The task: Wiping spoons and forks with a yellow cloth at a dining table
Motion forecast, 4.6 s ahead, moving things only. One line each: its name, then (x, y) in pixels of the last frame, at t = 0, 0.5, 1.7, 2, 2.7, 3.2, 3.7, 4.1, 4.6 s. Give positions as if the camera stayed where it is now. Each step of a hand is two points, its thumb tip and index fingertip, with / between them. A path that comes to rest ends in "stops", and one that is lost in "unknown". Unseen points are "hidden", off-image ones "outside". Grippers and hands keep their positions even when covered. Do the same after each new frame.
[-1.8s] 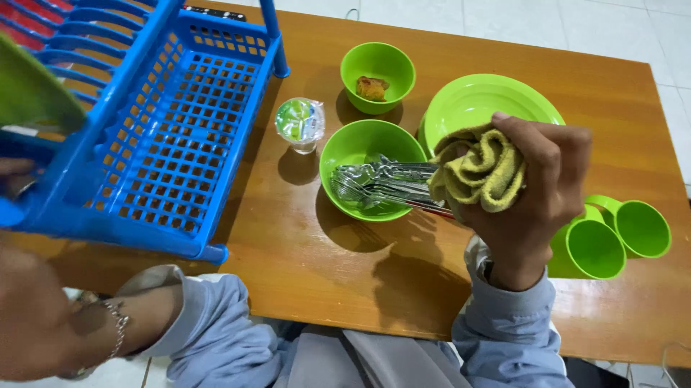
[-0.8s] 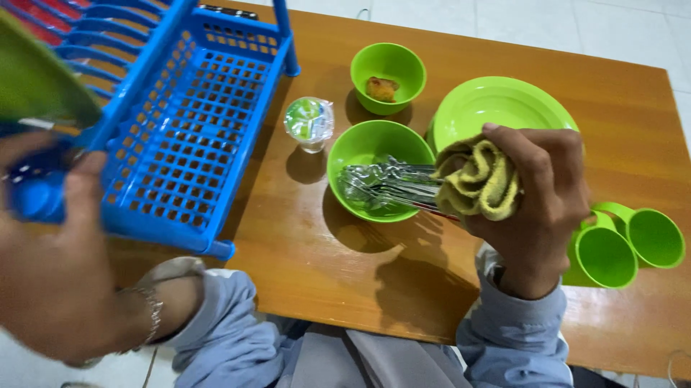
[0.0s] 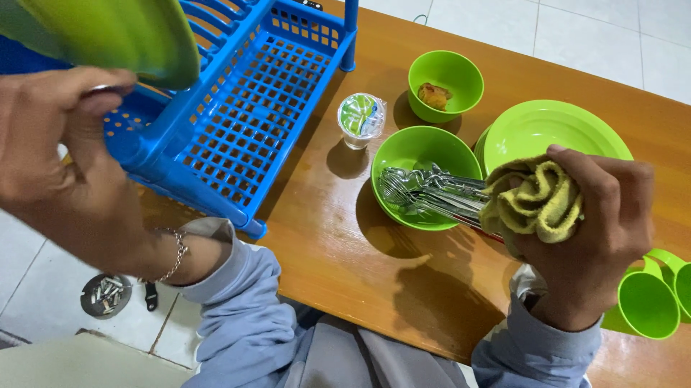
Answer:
yellow cloth: (531, 202) (516, 206) (534, 209) (560, 231) (542, 223) (512, 236) (517, 256) (567, 218) (530, 229)
metal spoon: hidden hidden hidden hidden (441, 169) (484, 210) (482, 267) (502, 195) (492, 204)
left hand: (69, 76)/(111, 85) (147, 125)/(149, 104) (456, 223)/(478, 211) (454, 205)/(463, 205) (449, 151)/(434, 146) (472, 286)/(459, 268) (457, 356)/(450, 330) (458, 239)/(460, 231) (436, 216)/(477, 203)
right hand: (516, 185)/(559, 154) (491, 192)/(534, 160) (523, 198)/(552, 162) (526, 218)/(589, 180) (519, 201)/(569, 173) (479, 230)/(512, 182) (506, 252)/(487, 210) (543, 218)/(578, 178) (509, 205)/(534, 187)

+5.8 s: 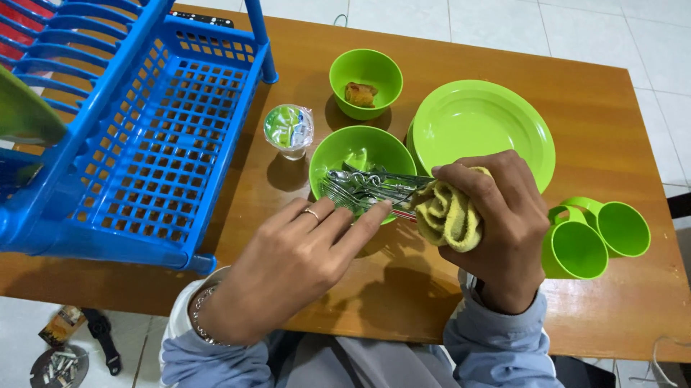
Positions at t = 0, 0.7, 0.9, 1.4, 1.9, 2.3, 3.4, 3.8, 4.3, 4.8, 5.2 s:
yellow cloth: (447, 214) (453, 219) (454, 219) (458, 229) (458, 245) (473, 234) (491, 234) (428, 217) (440, 204) (439, 206) (437, 213)
metal spoon: (403, 200) (405, 202) (405, 202) (411, 202) (414, 204) (410, 197) (398, 195) (388, 189) (394, 184) (390, 184) (388, 189)
left hand: (350, 225)/(386, 202) (351, 222)/(387, 201) (345, 221)/(387, 199) (350, 224)/(391, 198) (349, 229)/(393, 195) (337, 216)/(381, 189) (322, 218)/(363, 191) (334, 212)/(370, 190) (331, 217)/(371, 188) (328, 217)/(368, 188) (325, 218)/(368, 191)
right hand: (418, 196)/(439, 173) (425, 199)/(447, 175) (422, 202)/(446, 174) (438, 211)/(443, 186) (451, 223)/(437, 200) (458, 207)/(464, 188) (458, 196)/(491, 188) (410, 197)/(415, 171) (427, 172)/(432, 157) (420, 182)/(431, 161) (420, 193)/(427, 165)

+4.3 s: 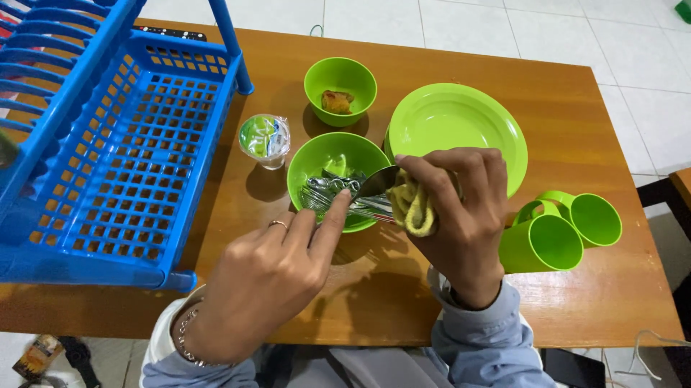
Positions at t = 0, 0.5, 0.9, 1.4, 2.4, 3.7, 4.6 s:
yellow cloth: (412, 205) (411, 207) (409, 214) (408, 214) (419, 216) (359, 217) (400, 186)
metal spoon: (367, 188) (364, 188) (362, 194) (361, 195) (358, 189) (356, 175) (357, 173)
left hand: (306, 224)/(345, 193) (303, 225)/(341, 193) (300, 226)/(341, 197) (300, 224)/(342, 198) (288, 223)/(337, 191) (302, 214)/(331, 186) (309, 208)/(343, 176)
right hand: (398, 174)/(401, 159) (391, 184)/(400, 163) (392, 195)/(397, 167) (391, 192)/(396, 167) (398, 190)/(404, 172) (368, 197)/(342, 175) (394, 163)/(396, 137)

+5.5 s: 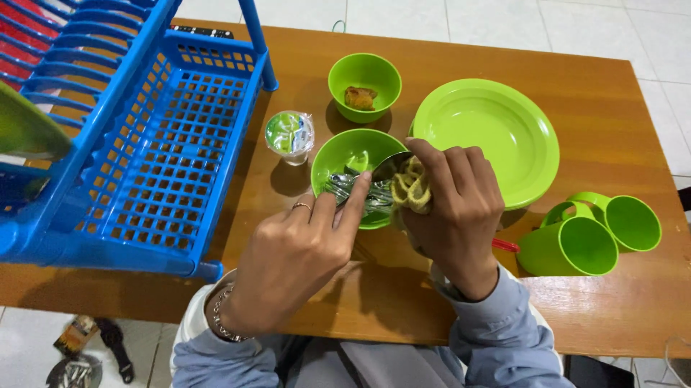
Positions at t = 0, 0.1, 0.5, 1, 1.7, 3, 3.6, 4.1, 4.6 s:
yellow cloth: (410, 189) (404, 193) (389, 204) (393, 208) (416, 191) (494, 216) (442, 217) (492, 201) (414, 250)
metal spoon: (380, 170) (376, 173) (372, 178) (377, 180) (374, 165) (394, 167) (413, 197) (418, 201) (400, 232)
left hand: (331, 203)/(366, 173) (330, 206)/(365, 175) (323, 208)/(360, 178) (320, 198)/(364, 177) (321, 194)/(361, 165) (305, 197)/(366, 173) (364, 241)/(382, 214) (364, 232)/(374, 211) (375, 255)/(374, 248)
right hand: (417, 179)/(409, 143) (404, 181)/(402, 147) (385, 183)/(385, 160) (387, 186)/(385, 163) (404, 168)/(410, 143) (482, 197)/(528, 192) (423, 239)/(453, 195) (472, 168)/(512, 170) (384, 234)/(402, 214)

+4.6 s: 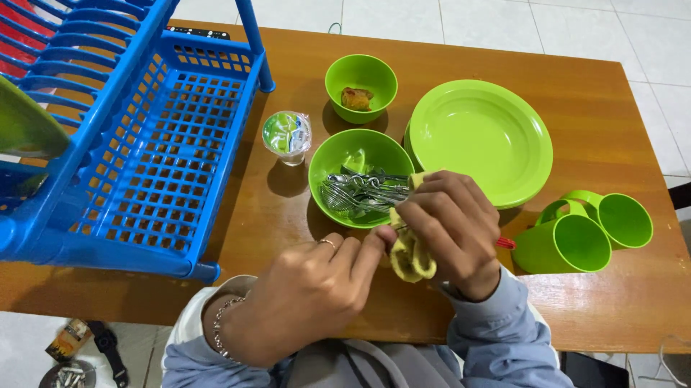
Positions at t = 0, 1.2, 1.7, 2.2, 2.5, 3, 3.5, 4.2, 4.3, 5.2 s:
yellow cloth: (411, 246) (482, 251) (430, 262) (489, 235) (482, 236) (468, 231) (436, 212) (431, 179) (422, 176) (404, 194)
metal spoon: (397, 228) (453, 260) (427, 223) (397, 236) (390, 207) (382, 202) (379, 191) (378, 177) (378, 177) (374, 159)
left hand: (373, 251)/(372, 245) (386, 284)/(416, 259) (353, 242)/(366, 238) (310, 261)/(341, 233) (334, 240)/(332, 222) (325, 216)/(307, 213) (314, 233)/(337, 212) (340, 228)/(345, 200) (342, 228)/(349, 203) (352, 226)/(352, 185)
right hand: (382, 230)/(400, 210) (549, 195)/(515, 199) (479, 156)/(439, 181) (600, 191)/(549, 177) (526, 211)/(496, 159) (494, 199)/(493, 153) (421, 168)/(450, 175) (456, 192)/(462, 164) (448, 180)/(442, 163) (419, 178)/(400, 153)

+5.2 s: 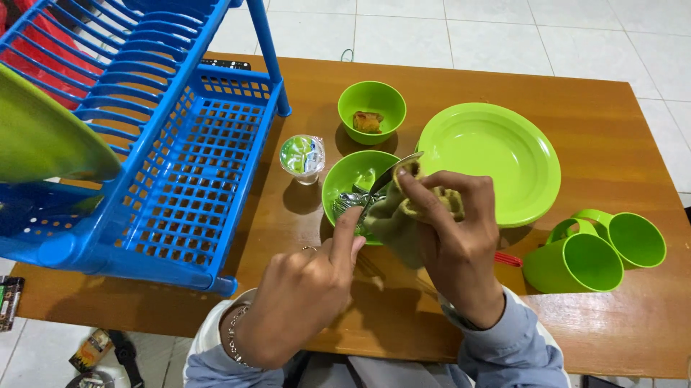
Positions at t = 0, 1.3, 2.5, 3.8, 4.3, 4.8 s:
yellow cloth: (408, 213) (437, 200) (415, 206) (453, 184) (380, 194) (394, 188)
metal spoon: (380, 181) (389, 182) (385, 176) (383, 184) (367, 200) (392, 222)
left hand: (360, 243)/(359, 205) (373, 255)/(365, 200) (363, 236)/(365, 194) (343, 234)/(355, 194) (341, 223)/(357, 197) (354, 250)/(370, 224)
right hand: (422, 198)/(403, 176) (424, 190)/(424, 168) (388, 211)/(403, 176) (477, 183)/(461, 137) (398, 207)/(386, 170) (412, 194)/(406, 151)

